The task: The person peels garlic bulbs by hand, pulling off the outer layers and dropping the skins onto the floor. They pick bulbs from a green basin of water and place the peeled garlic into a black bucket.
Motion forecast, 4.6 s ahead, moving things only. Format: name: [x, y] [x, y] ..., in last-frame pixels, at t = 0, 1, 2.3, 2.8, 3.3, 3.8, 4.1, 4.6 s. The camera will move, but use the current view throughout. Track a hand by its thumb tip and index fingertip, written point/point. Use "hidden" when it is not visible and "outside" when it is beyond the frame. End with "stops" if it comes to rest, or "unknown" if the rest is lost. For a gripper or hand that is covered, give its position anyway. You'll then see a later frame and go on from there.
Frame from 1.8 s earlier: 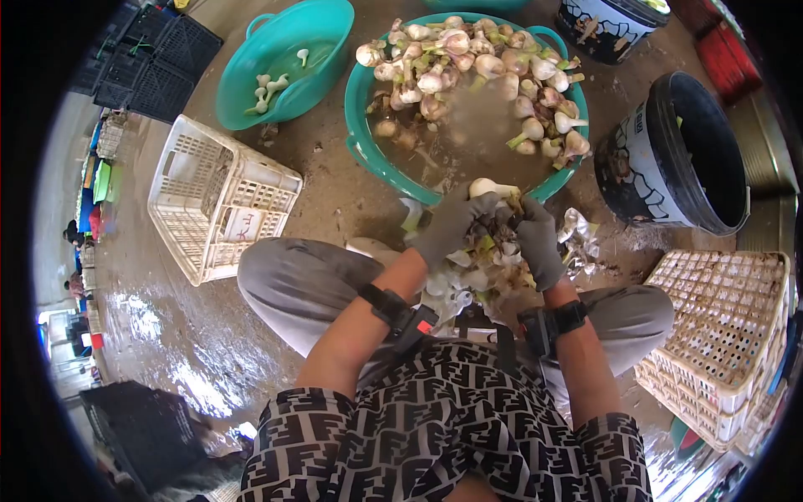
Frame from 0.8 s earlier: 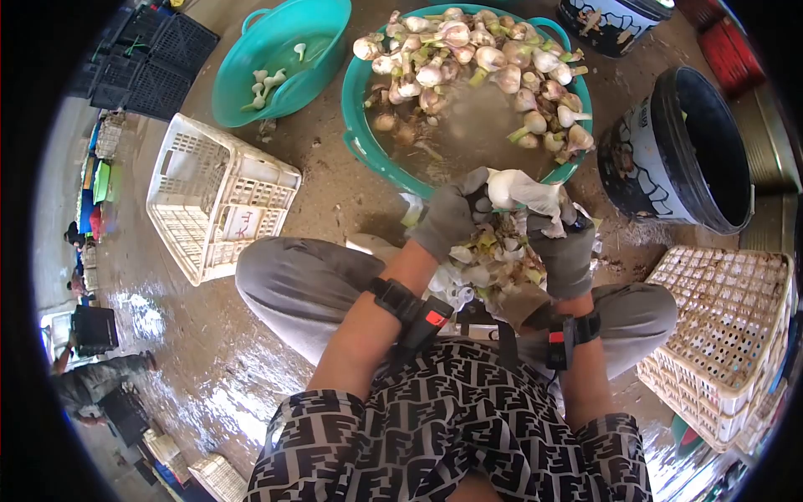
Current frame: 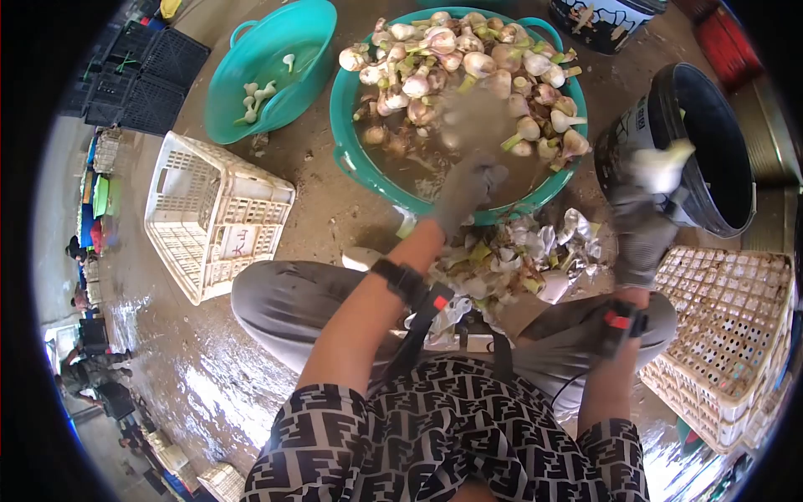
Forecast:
garlic bulb: hidden [492, 212] [480, 223] [490, 226] [453, 194] [725, 160] hidden hidden
garlic bulb: hidden [461, 189] [461, 189] [461, 189] [461, 189] [461, 189] [478, 191] [482, 221]
left hand: [503, 171]/[498, 162] [500, 218]/[493, 203] [467, 203]/[482, 223] [481, 210]/[480, 206] [434, 186]/[445, 189] [444, 198]/[440, 184] [468, 190]/[469, 168] [500, 234]/[488, 196]
right hand: [650, 196]/[627, 160] [484, 231]/[496, 209] [506, 247]/[505, 234] [521, 241]/[524, 230] [513, 256]/[512, 236] [661, 182]/[650, 158] [503, 209]/[509, 181] [505, 219]/[501, 220]

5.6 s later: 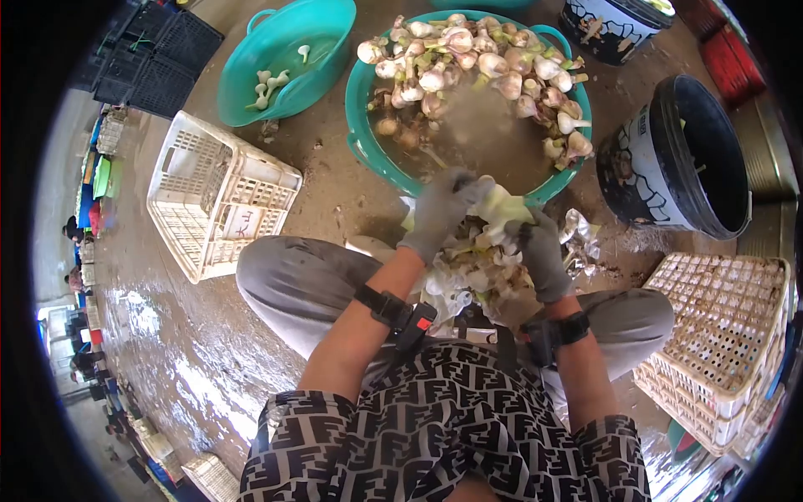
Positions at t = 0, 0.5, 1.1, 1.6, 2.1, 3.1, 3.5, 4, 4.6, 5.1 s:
garlic bulb: [489, 201] [475, 190] [577, 172] hidden hidden hidden hidden hidden hidden hidden
garlic bulb: hidden hidden hidden [448, 109] [497, 208] [484, 206] [487, 200] [449, 166] [301, 47] [304, 48]
left hand: [485, 183]/[468, 188] [450, 172]/[459, 165] [489, 152]/[474, 134] [463, 122]/[446, 103] [499, 227]/[498, 189] [478, 189]/[486, 206] [475, 184]/[468, 189] [430, 160]/[439, 165] [394, 110]/[376, 102] [434, 169]/[421, 151]
right hand: [507, 225]/[505, 217] [567, 231]/[577, 219] [568, 179]/[566, 166] [533, 177]/[524, 173] [510, 199]/[507, 207] [497, 228]/[496, 218] [506, 230]/[503, 223] [528, 251]/[535, 237] [507, 237]/[512, 238] [503, 216]/[501, 210]

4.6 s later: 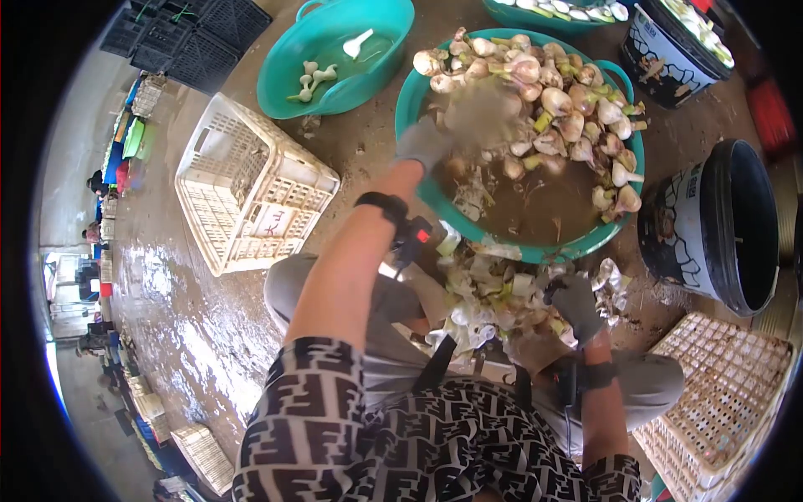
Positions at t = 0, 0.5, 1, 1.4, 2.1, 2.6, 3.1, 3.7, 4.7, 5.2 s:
garlic bulb: hidden hidden [539, 266] [522, 263] [521, 270] [495, 216] [757, 227] hidden hidden hidden
garlic bulb: hidden hidden [485, 222] [485, 222] [485, 222] [490, 222] [493, 223] [547, 261] [532, 262] [531, 258]
left hand: [449, 136]/[430, 122] [483, 208]/[470, 184] [540, 286]/[544, 237] [521, 239]/[535, 258] [526, 240]/[520, 241] [478, 207]/[484, 210] [492, 220]/[500, 202] [547, 275]/[553, 231] [529, 243]/[534, 248] [523, 233]/[528, 234]
right hand: [544, 289]/[549, 289] [545, 268]/[543, 260] [564, 269]/[555, 268] [547, 278]/[545, 275] [548, 292]/[555, 279] [547, 300]/[559, 281] [705, 245]/[707, 235] [555, 249]/[549, 258] [550, 281]/[555, 270] [561, 277]/[562, 265]

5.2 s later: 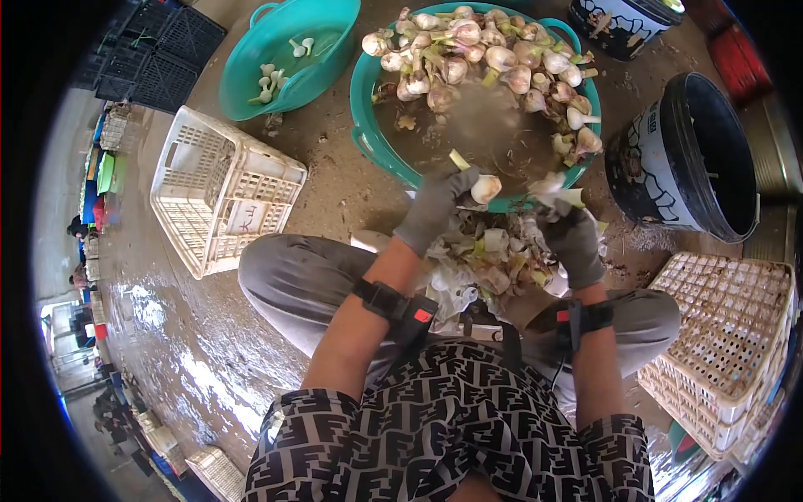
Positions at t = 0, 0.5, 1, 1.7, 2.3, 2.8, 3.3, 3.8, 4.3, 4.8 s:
garlic bulb: [486, 188] [494, 204] [499, 197] [501, 205] [498, 208] [506, 203] [498, 204] [488, 199] [483, 200] [490, 182]
left hand: [478, 174]/[485, 176] [493, 192]/[487, 189] [491, 191]/[488, 184] [490, 197]/[492, 188] [493, 201]/[493, 189] [493, 193]/[496, 183] [490, 199]/[495, 186] [480, 180]/[496, 177] [478, 182]/[490, 179] [492, 193]/[488, 175]
right hand: [528, 216]/[528, 207] [506, 206]/[510, 196] [512, 208]/[521, 205] [513, 222]/[516, 218] [514, 208]/[516, 207] [527, 210]/[532, 209] [505, 212]/[510, 218] [501, 194]/[502, 177] [492, 206]/[500, 196] [501, 183]/[506, 178]

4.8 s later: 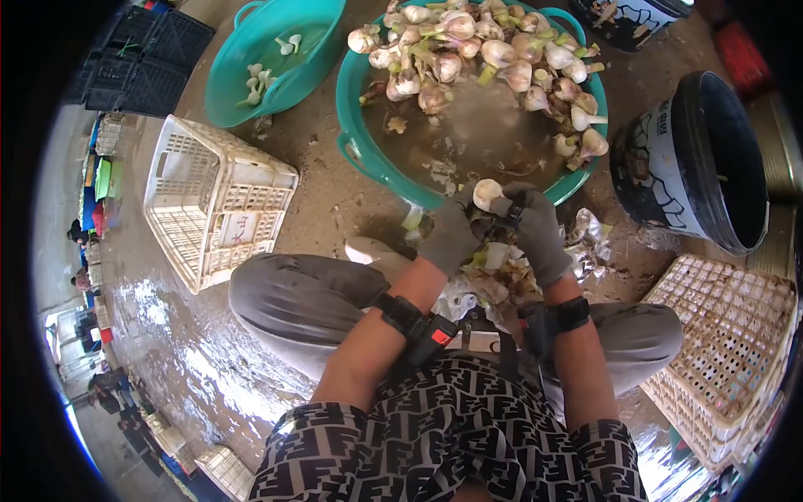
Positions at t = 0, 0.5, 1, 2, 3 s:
garlic bulb: [487, 195] [490, 169] [468, 176] [269, 35] [269, 35]
garlic bulb: hidden hidden hidden [402, 97] [501, 219]
left hand: [488, 206]/[484, 184] [495, 183]/[488, 163] [465, 154]/[454, 164] [397, 104]/[391, 96] [509, 247]/[501, 189]
right hand: [498, 200]/[504, 192] [513, 173]/[507, 174] [476, 195]/[485, 181] [513, 218]/[516, 211] [518, 210]/[508, 211]

